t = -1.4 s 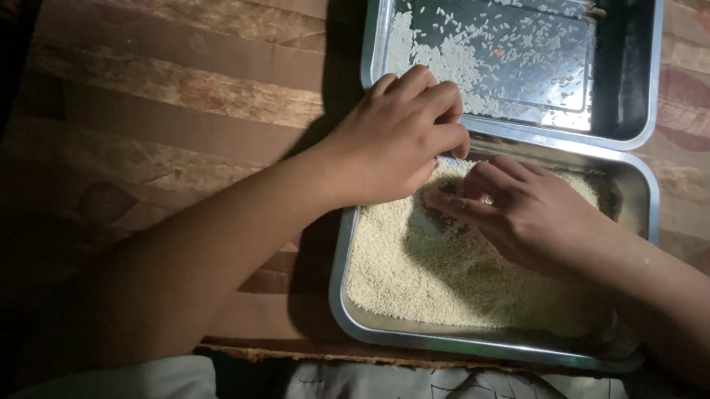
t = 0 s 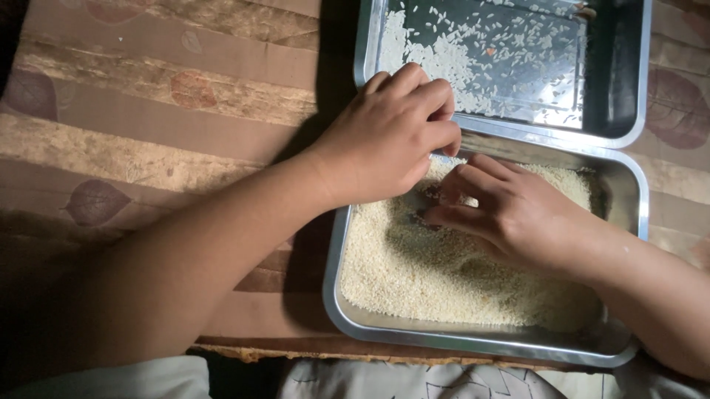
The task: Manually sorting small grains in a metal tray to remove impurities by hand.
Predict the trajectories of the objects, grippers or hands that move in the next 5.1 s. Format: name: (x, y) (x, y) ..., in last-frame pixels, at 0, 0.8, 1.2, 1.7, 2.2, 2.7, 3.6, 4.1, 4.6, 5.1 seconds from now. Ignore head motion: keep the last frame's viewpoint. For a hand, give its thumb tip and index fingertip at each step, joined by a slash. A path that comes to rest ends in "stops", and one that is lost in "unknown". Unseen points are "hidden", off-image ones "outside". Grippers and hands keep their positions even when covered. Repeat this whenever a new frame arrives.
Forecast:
small pale yellow grains: (453, 257) (454, 257) (461, 259) (475, 251) (469, 251) (468, 253) (452, 259) stops
left hand: (424, 147)/(444, 149) (425, 146)/(439, 144) (419, 134)/(446, 139) (425, 151)/(461, 132) (406, 158)/(464, 135) (406, 155)/(461, 134) (393, 238)/(462, 149) (404, 205)/(457, 141) (408, 212)/(462, 140) (393, 216)/(467, 136)
right hand: (452, 218)/(426, 215) (442, 216)/(425, 200) (420, 195)/(426, 190) (524, 156)/(510, 161) (489, 200)/(440, 169) (480, 185)/(450, 179) (472, 223)/(423, 206) (488, 254)/(428, 233) (484, 244)/(420, 218) (496, 199)/(437, 191)

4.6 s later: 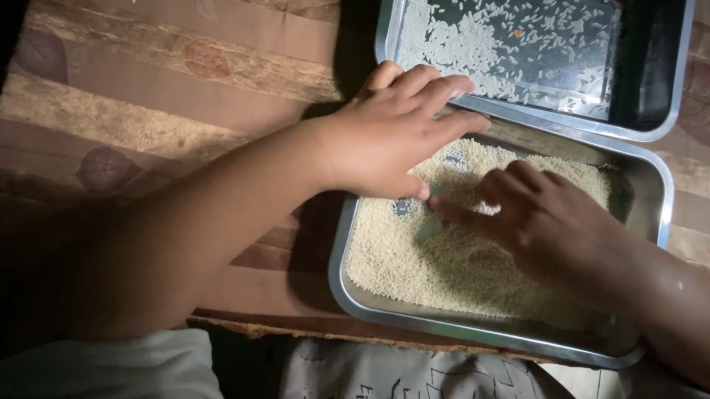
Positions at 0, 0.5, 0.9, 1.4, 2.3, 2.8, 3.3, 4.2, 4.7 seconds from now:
left hand: (424, 196)/(485, 123) (407, 199)/(491, 118) (409, 146)/(496, 111) (429, 184)/(494, 109) (387, 167)/(479, 124) (388, 161)/(478, 127) (397, 165)/(473, 130) (408, 138)/(471, 130) (408, 141)/(470, 129)
right hand: (498, 233)/(434, 203) (515, 186)/(455, 175) (504, 200)/(443, 175) (512, 183)/(444, 166) (488, 188)/(441, 194) (472, 196)/(427, 196) (477, 193)/(427, 192) (469, 188)/(435, 185) (466, 199)/(432, 193)

